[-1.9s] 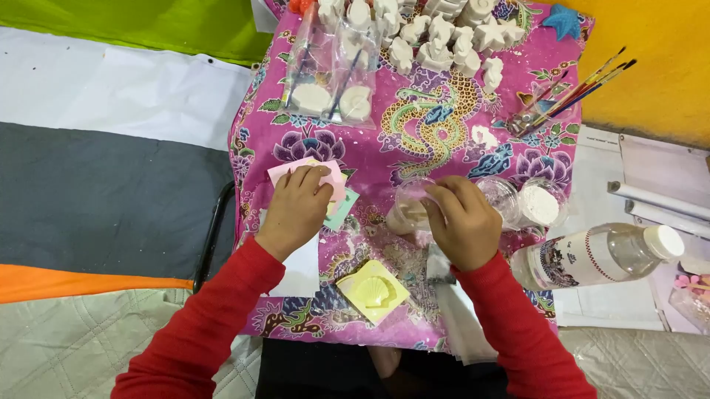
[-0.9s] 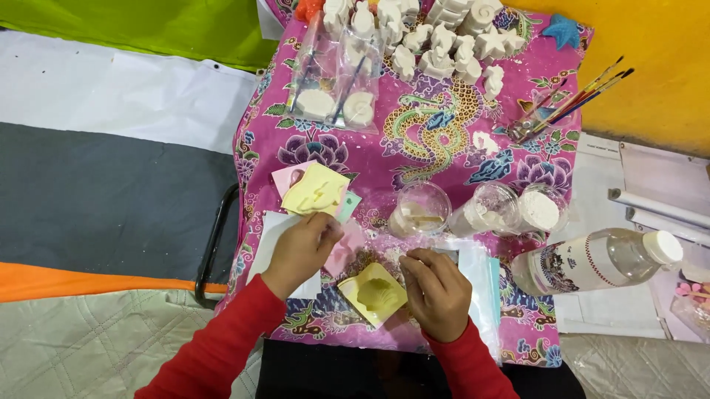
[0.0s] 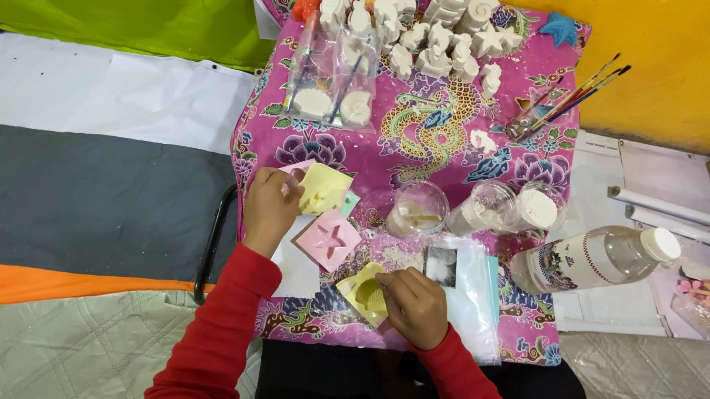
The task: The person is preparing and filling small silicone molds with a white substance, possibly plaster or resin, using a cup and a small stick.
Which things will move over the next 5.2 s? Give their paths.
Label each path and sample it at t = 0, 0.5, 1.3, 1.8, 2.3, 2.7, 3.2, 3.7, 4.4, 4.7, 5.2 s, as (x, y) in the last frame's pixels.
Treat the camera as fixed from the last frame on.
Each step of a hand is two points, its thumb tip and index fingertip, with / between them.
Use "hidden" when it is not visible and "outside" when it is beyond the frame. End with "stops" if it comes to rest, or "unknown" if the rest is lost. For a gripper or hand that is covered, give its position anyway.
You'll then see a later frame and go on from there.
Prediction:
yellow shell mold: (366, 294) (365, 296) (369, 291) (369, 291) (369, 291) (369, 291) (369, 291) (366, 284) (341, 182) (347, 184) (347, 184)
pink starfish mold: (328, 241) (328, 241) (334, 237) (331, 236) (302, 189) stops
yellow seahorse mold: (323, 190) (308, 170) (371, 290) (394, 297) (377, 262) (376, 263) (353, 264) (287, 225) (289, 225) (321, 249) (383, 268)
left hand: (297, 190)/(292, 188) (287, 201)/(284, 197) (331, 230)/(319, 212) (315, 232)/(316, 216) (290, 193)/(272, 179) (306, 194)/(272, 169) (333, 239)/(341, 239) (257, 203)/(266, 201) (253, 208)/(265, 200) (302, 230)/(314, 219) (378, 251)/(374, 237)
right hand: (387, 284)/(380, 276) (378, 292)/(372, 277) (379, 287)/(378, 270) (404, 294)/(400, 275) (397, 262)/(396, 248) (396, 260)/(393, 249) (388, 267)/(396, 249) (381, 282)/(380, 267) (341, 219)/(347, 196) (369, 267)/(365, 250) (405, 239)/(413, 174)

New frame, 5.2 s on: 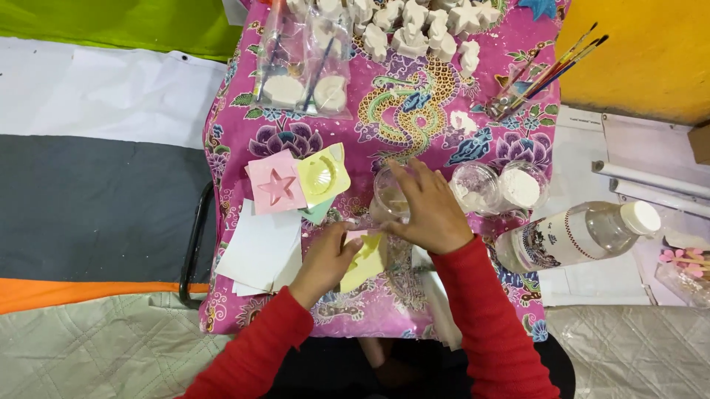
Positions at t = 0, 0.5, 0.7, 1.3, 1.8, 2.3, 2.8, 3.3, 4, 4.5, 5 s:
clear plastic cup of plaster mix: (395, 193) (395, 193) (397, 198) (401, 215) (402, 218) (396, 215) (396, 213) (383, 202) (378, 199) (383, 204) (383, 205)
wooden stirring stick: (399, 206) (399, 206) (406, 206) (404, 213) (411, 215) (418, 211) (412, 213) (456, 241) (448, 256) stops
clear plastic spoon: hidden hidden hidden hidden hidden hidden hidden hidden hidden (482, 195) (495, 224)
left hand: (360, 243)/(356, 229) (365, 240)/(347, 209) (399, 238)/(374, 170) (416, 249)/(396, 185) (417, 245)/(399, 192) (411, 243)/(393, 190) (410, 238)/(387, 187) (402, 233)/(369, 172) (399, 227)/(364, 173) (399, 232)/(370, 175) (400, 235)/(371, 180)
right hand: (385, 229)/(389, 162) (405, 213)/(421, 174) (407, 216)/(410, 205) (414, 217)/(427, 222) (440, 238)/(440, 235) (446, 243)/(446, 240) (448, 238)/(445, 242) (485, 262)/(479, 249) (492, 237)/(507, 229) (489, 201)/(488, 195) (526, 258)/(515, 246)

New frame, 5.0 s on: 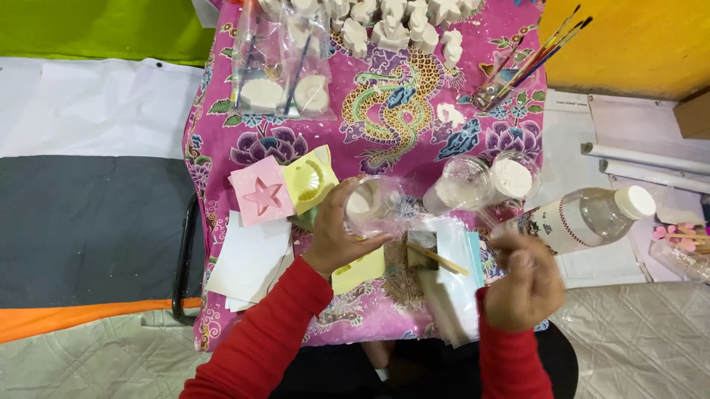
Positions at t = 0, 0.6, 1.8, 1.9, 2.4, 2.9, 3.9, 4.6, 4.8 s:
clear plastic cup of plaster mix: (372, 205) (374, 208) (366, 203) (368, 204) (366, 207) (366, 200) (357, 201) (331, 193) (310, 193)
clear plastic spoon: (486, 219) (385, 224) (389, 219) (379, 212) (380, 213) (382, 210) (375, 208) (399, 219) (405, 242)
left hand: (391, 235)/(357, 181) (397, 240)/(380, 201) (393, 229)/(367, 193) (393, 231)/(368, 196) (392, 231)/(376, 199) (390, 229)/(382, 204) (378, 224)/(339, 177) (362, 218)/(312, 169) (341, 219)/(285, 170)
right hand: (519, 253)/(508, 242) (398, 222)/(389, 214) (404, 220)/(397, 215) (387, 215)/(380, 209) (394, 218)/(386, 208) (400, 217)/(393, 209) (420, 217)/(412, 209) (458, 231)/(445, 220) (461, 252)/(450, 240)

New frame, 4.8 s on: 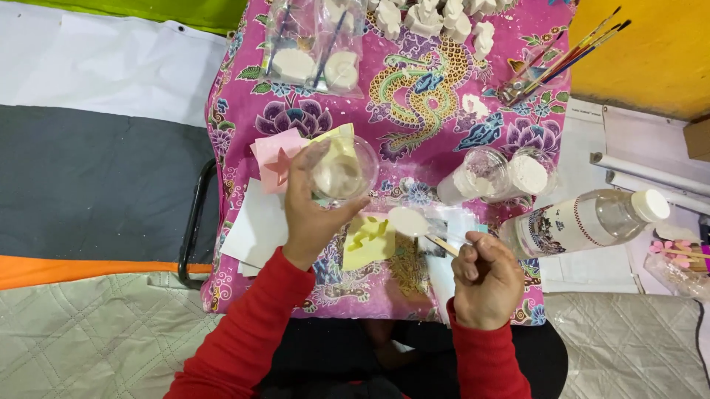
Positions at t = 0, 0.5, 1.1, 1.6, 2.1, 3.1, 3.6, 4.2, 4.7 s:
clear plastic cup of plaster mix: (342, 171) (323, 180) (322, 177) (327, 173) (342, 172) (357, 192) (361, 193) (372, 188) (333, 167)
clear plastic spoon: (427, 229) (401, 234) (392, 230) (384, 219) (390, 211) (384, 208) (383, 212) (394, 198) (429, 207)
left hand: (370, 200)/(319, 146) (351, 211)/(291, 156) (350, 210)/(290, 156) (354, 205)/(294, 151) (368, 205)/(317, 148) (390, 227)/(380, 198) (392, 219)/(379, 185) (391, 214)/(359, 168) (368, 193)/(308, 144)
right hand: (483, 243)/(474, 231) (444, 247)/(437, 239) (415, 237)/(406, 234) (401, 226)/(398, 229) (410, 219)/(405, 221) (401, 218)/(395, 207) (416, 221)/(410, 212) (440, 212)/(433, 204) (488, 229)/(479, 217)

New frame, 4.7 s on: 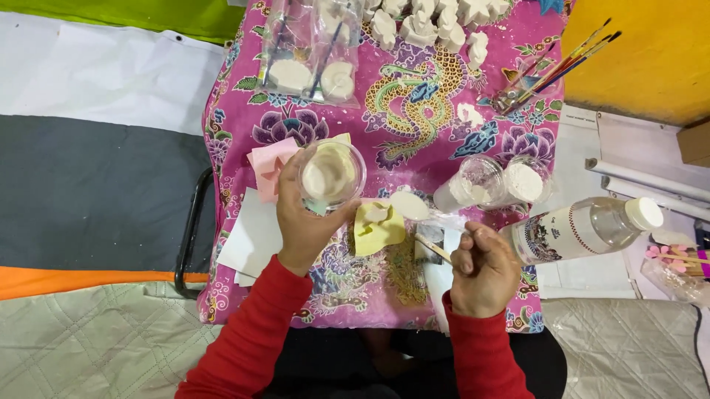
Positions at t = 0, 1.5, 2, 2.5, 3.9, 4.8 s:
clear plastic cup of plaster mix: (331, 174) (345, 185) (357, 193) (360, 198) (327, 185) (350, 194)
clear plastic spoon: (426, 213) (433, 208) (407, 210) (383, 212) (404, 221) (381, 216)
left hand: (365, 200)/(305, 151) (374, 217)/(328, 162) (383, 223)/(352, 175) (390, 221)/(364, 183) (358, 212)/(299, 165) (384, 225)/(365, 194)
right hand: (484, 235)/(475, 223) (488, 237)/(479, 226) (436, 228)/(430, 219) (424, 224)/(417, 215) (444, 236)/(440, 228) (401, 221)/(394, 211)

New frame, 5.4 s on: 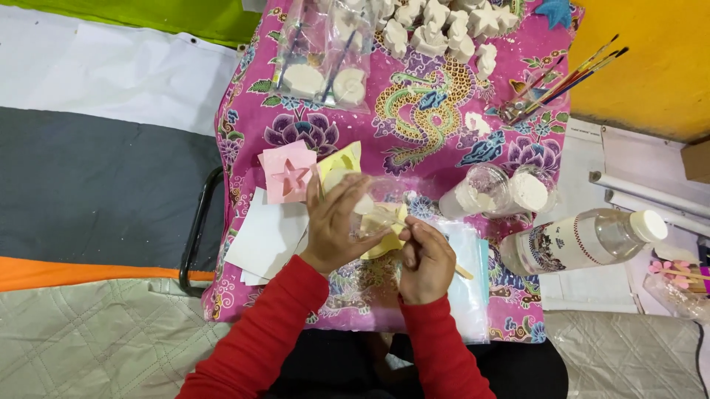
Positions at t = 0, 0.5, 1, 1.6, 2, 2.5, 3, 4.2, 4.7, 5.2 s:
clear plastic cup of plaster mix: (365, 203) (338, 184) (335, 184) (344, 187) (355, 198) (367, 194) (369, 195) (341, 179) stops
clear plastic spoon: (380, 216) (426, 217) (409, 224) (407, 221) (437, 213) hidden hidden (401, 229) (399, 230) (405, 222)
left hand: (392, 224)/(367, 183) (370, 208)/(311, 161) (368, 210)/(307, 164) (374, 211)/(320, 166) (380, 220)/(341, 179) (388, 223)/(402, 212) (397, 224)/(392, 204) (370, 206)/(310, 161) stops
right hand: (419, 228)/(413, 218) (483, 242)/(476, 229) (449, 241)/(446, 234) (443, 238)/(437, 233) (490, 243)/(485, 231) (401, 224)/(397, 217) (421, 225)/(413, 214) (441, 244)/(437, 236) (434, 245)/(427, 240) (430, 240)/(424, 236)

